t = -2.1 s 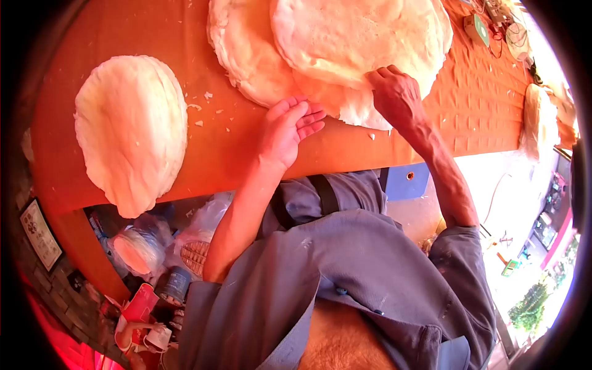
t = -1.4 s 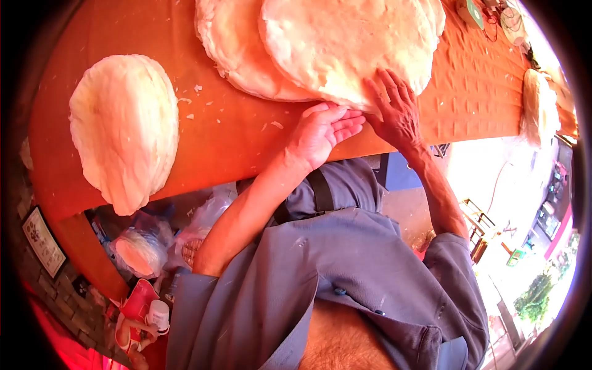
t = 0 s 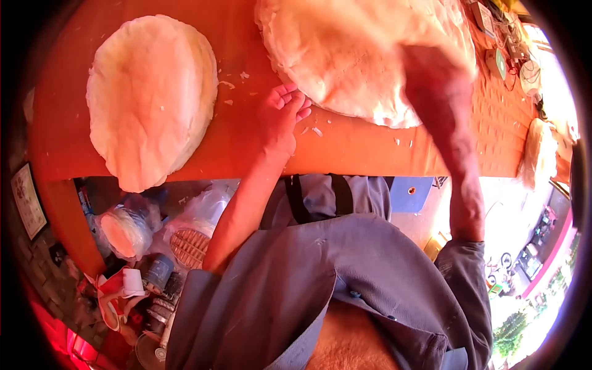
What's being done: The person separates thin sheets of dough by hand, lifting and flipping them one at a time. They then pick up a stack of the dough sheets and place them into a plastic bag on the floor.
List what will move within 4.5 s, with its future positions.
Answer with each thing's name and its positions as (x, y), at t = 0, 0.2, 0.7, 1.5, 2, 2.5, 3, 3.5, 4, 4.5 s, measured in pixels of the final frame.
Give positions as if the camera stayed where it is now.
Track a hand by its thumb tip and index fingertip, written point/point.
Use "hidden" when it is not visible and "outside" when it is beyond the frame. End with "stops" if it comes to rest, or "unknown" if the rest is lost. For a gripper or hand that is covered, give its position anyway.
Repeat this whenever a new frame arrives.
thin round dough sheets: (368, 18) (358, 39) (348, 35) (346, 24) (408, 30) (404, 36) (381, 22) (364, 44) (373, 53) (366, 77)
left hand: (299, 92)/(296, 87) (299, 89)/(301, 84) (318, 85)/(321, 81) (341, 88)/(333, 74) (338, 71)/(335, 68) (329, 60)/(336, 69) (306, 85)/(298, 80) (317, 99)/(318, 106) (331, 85)/(333, 87) (316, 122)/(306, 90)
right hand: (414, 63)/(399, 47) (371, 91)/(373, 93) (359, 86)/(360, 84) (378, 66)/(376, 68) unknown

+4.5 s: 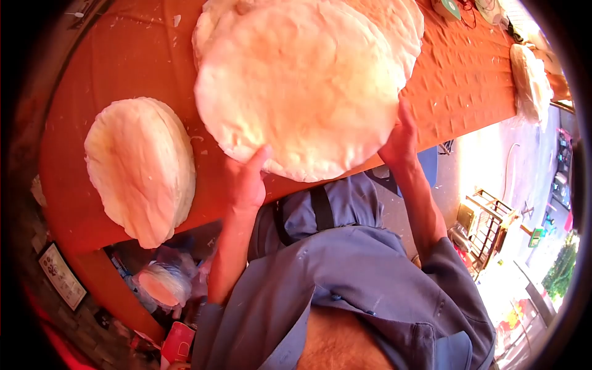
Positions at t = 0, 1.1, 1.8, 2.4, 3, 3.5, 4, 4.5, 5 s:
thin round dough sheets: (298, 88) (296, 88) (307, 84) (301, 87) (293, 90) (294, 97) (286, 106) (257, 102) (137, 173)
left hand: (268, 149)/(252, 123) (232, 123)/(231, 123) (230, 127)/(233, 126) (222, 132)/(233, 125) (209, 132)/(229, 118) (229, 135)/(227, 126) (227, 146)/(220, 130) (151, 138)/(149, 108) (124, 226)/(118, 220)
right hand: (405, 98)/(371, 90) (346, 61)/(354, 55) (371, 61)/(385, 53) (345, 19)/(340, 13) (364, 90)/(364, 93) (360, 108)/(356, 106) (369, 116)/(369, 122) (336, 132)/(325, 123) (145, 168)/(156, 164)

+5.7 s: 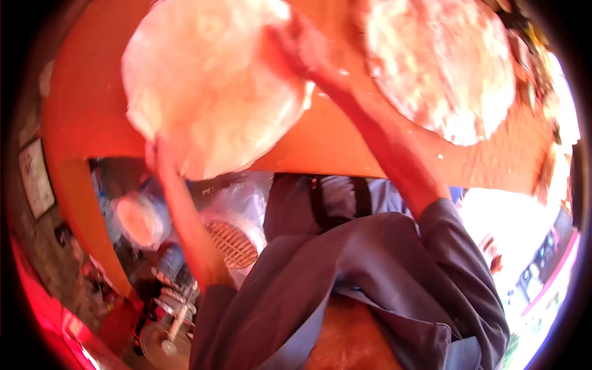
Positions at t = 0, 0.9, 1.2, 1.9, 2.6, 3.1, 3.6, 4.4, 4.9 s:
thin round dough sheets: (467, 65) (475, 74) (480, 70) (479, 65) (477, 58) (469, 75) (463, 84) (468, 65) (449, 69)
left hand: (158, 136)/(159, 134) (180, 92)/(166, 74) (259, 59)/(237, 30) (430, 116)/(424, 107) (431, 115)/(424, 106) (425, 81)/(437, 88) (431, 90)/(434, 89) (408, 93)/(408, 93) (389, 97)/(386, 94)
right hand: (267, 29)/(287, 18) (451, 106)/(468, 95) (474, 115)/(477, 99) (466, 100)/(476, 86) (471, 92)/(472, 77) (455, 121)/(459, 121) (448, 130)/(451, 119) (504, 119)/(499, 103) (464, 121)/(461, 108)

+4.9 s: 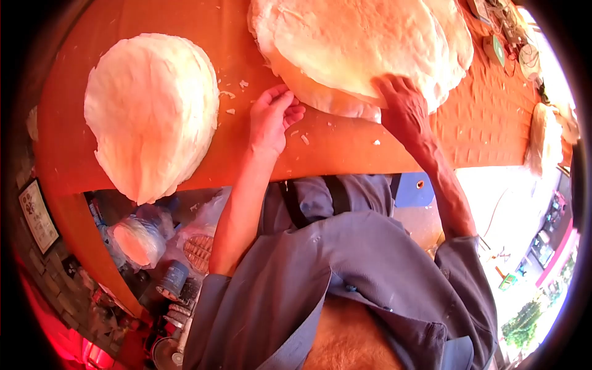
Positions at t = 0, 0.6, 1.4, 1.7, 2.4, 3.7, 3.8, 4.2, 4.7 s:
thin round dough sheets: (356, 42) (341, 38) (371, 27) (376, 48) (388, 22) (423, 17) (422, 19) (422, 23) (423, 19)
left hand: (289, 95)/(290, 92) (287, 80)/(310, 76) (322, 95)/(324, 91) (337, 100)/(341, 100) (360, 90)/(363, 85) (388, 49)/(382, 47) (387, 47)/(384, 46) (389, 37)/(385, 40) (404, 29)/(403, 30)
right hand: (387, 96)/(378, 81) (345, 108)/(345, 91) (403, 71)/(395, 62) (405, 99)/(397, 86) (436, 62)/(425, 52) (440, 53)/(431, 38) (432, 56)/(423, 42) (430, 51)/(422, 43) (431, 42)/(431, 40)

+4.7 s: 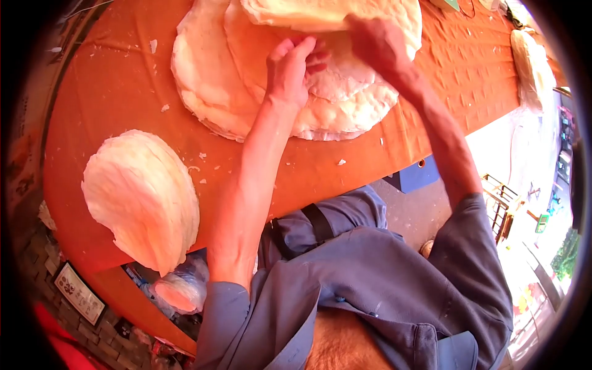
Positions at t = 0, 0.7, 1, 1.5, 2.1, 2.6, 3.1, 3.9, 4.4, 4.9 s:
thin round dough sheets: (331, 11) (324, 37) (339, 69) (295, 101) (278, 127) (286, 140) (252, 73) (265, 115) (269, 113) (212, 166)
left hand: (311, 39)/(314, 38) (319, 64)/(321, 69) (281, 112)/(275, 114) (250, 164)/(249, 156) (234, 183)/(244, 167) (267, 192)/(260, 183) (180, 203)/(193, 180) (225, 167)/(225, 155) (237, 175)/(232, 161) (165, 217)/(161, 204)
right hand: (354, 32)/(354, 29) (396, 14)/(389, 5) unknown

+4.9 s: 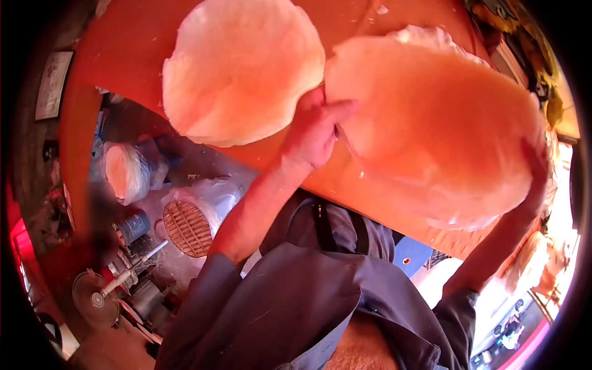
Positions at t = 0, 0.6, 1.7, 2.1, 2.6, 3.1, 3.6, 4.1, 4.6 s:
thin round dough sheets: (433, 129) (228, 73) (245, 64) stops
thin round dough sheets: hidden (449, 118) (449, 118) (458, 119) (468, 127) (466, 140) (468, 150) (473, 150) (484, 138)
left hand: (353, 102)/(357, 91) (169, 118)/(173, 113) (184, 104)/(185, 95) (177, 151)/(190, 145) (324, 151)/(338, 155) (420, 153)/(419, 154) (424, 164)/(417, 154) (441, 167)/(442, 166) (453, 158)/(453, 158)
right hand: (526, 139)/(522, 120) (289, 70)/(293, 55) (328, 39)/(320, 41) (437, 160)/(455, 150) (469, 171)/(472, 155) (458, 179)/(458, 175) (454, 186)/(455, 176) (446, 185)/(455, 173) (480, 167)/(479, 170)

